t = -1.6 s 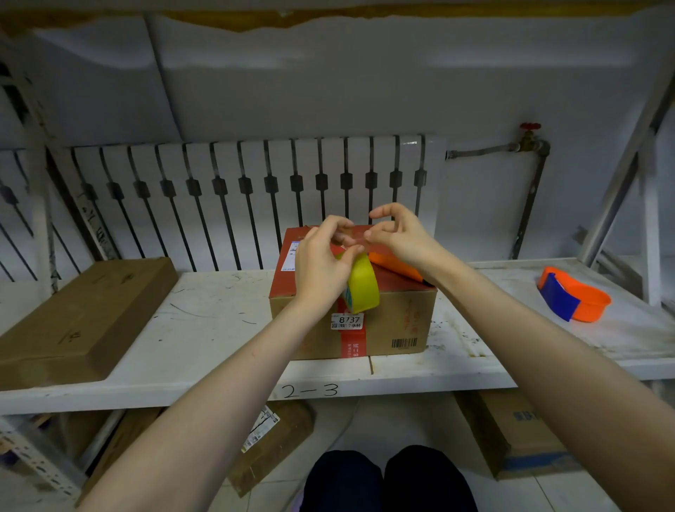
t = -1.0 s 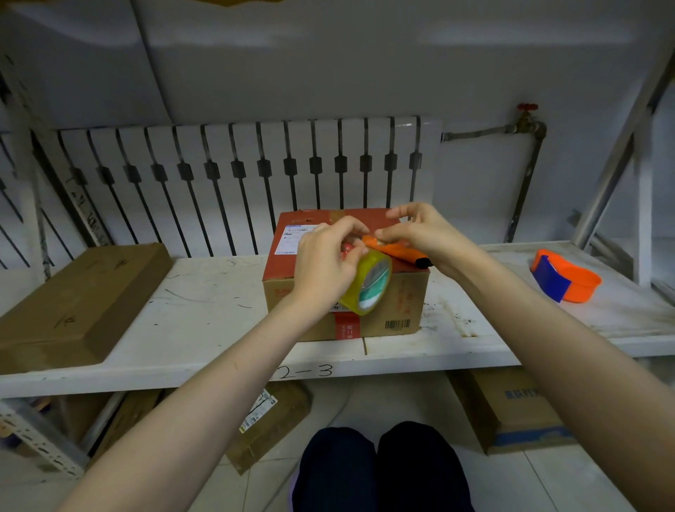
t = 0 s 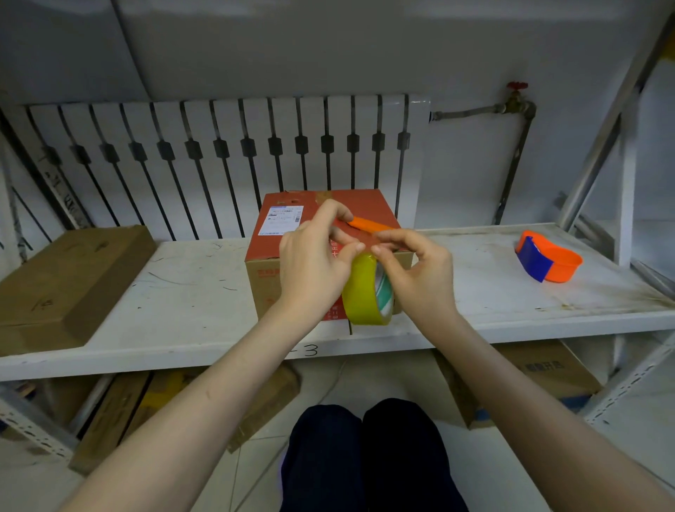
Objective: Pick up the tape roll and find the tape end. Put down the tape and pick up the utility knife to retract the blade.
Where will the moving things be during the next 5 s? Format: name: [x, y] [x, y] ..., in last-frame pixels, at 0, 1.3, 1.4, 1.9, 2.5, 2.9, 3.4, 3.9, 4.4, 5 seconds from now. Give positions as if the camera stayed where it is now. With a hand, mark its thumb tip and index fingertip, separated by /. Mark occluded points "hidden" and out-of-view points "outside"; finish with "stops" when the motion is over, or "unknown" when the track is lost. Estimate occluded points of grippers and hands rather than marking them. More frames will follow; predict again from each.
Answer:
yellow tape roll: [368, 289] [371, 328] [374, 334] [385, 345] [390, 342] [382, 329] [385, 300] [422, 283] [484, 263] [467, 255]
left hand: [365, 241]/[353, 222] [366, 273]/[366, 265] [380, 290]/[376, 279] [380, 300]/[390, 296] [395, 291]/[401, 292] [385, 274]/[393, 276] [365, 254]/[375, 252] [418, 252]/[396, 261] [416, 213]/[418, 212] [397, 212]/[402, 214]
right hand: [374, 247]/[377, 232] [383, 283]/[378, 274] [388, 291]/[384, 285] [399, 304]/[393, 294] [402, 295]/[404, 294] [393, 278]/[391, 267] [386, 304]/[384, 289] [421, 299]/[422, 284] [477, 259]/[484, 259] [454, 255]/[459, 253]

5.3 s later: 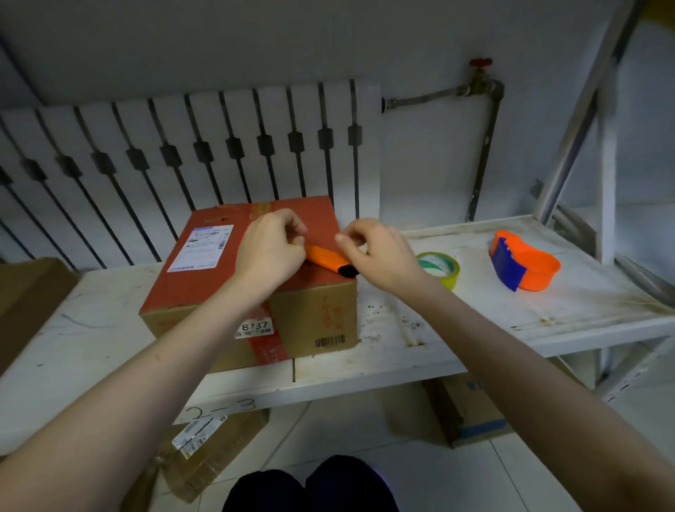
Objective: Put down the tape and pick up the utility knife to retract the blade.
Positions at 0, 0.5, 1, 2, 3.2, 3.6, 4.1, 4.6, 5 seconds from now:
orange utility knife: [320, 255] [305, 241] [296, 275] [286, 293] [286, 297] [284, 297] [286, 286] [308, 286] [326, 274]
left hand: [298, 235]/[306, 233] [279, 247]/[288, 259] [276, 239]/[290, 256] [269, 247]/[285, 262] [270, 248]/[285, 266] [268, 253]/[284, 259] [270, 245]/[278, 254] [291, 246]/[303, 253] [306, 240]/[316, 245]
right hand: [336, 234]/[341, 237] [325, 242]/[310, 259] [294, 263]/[289, 301] [281, 284]/[264, 317] [279, 290]/[271, 323] [276, 309]/[266, 328] [298, 290]/[290, 322] [317, 292]/[309, 315] [360, 296]/[340, 293]

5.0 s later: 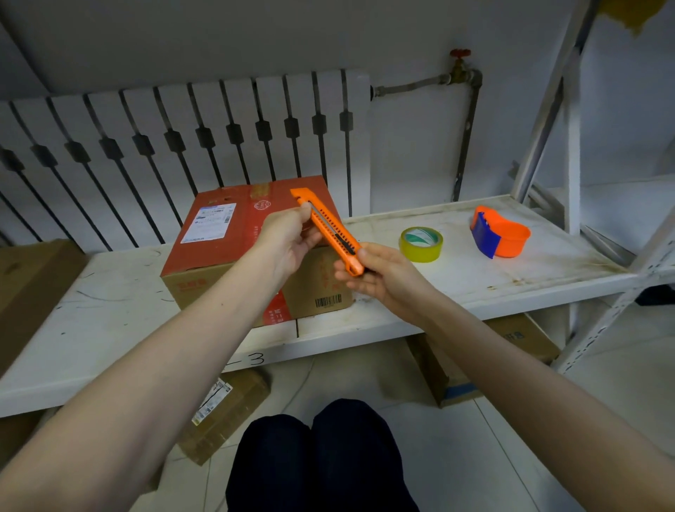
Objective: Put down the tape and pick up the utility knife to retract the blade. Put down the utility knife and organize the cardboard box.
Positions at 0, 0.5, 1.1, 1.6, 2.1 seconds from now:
orange utility knife: [328, 230] [427, 221] [457, 232] [453, 242] [454, 244]
left hand: [310, 206]/[318, 209] [350, 244]/[355, 221] [364, 235]/[362, 235] [359, 238]/[362, 232] [346, 238]/[360, 231]
right hand: [356, 250]/[340, 250] [434, 236]/[438, 230] [465, 235]/[460, 245] [463, 255]/[464, 255] [405, 238]/[396, 242]

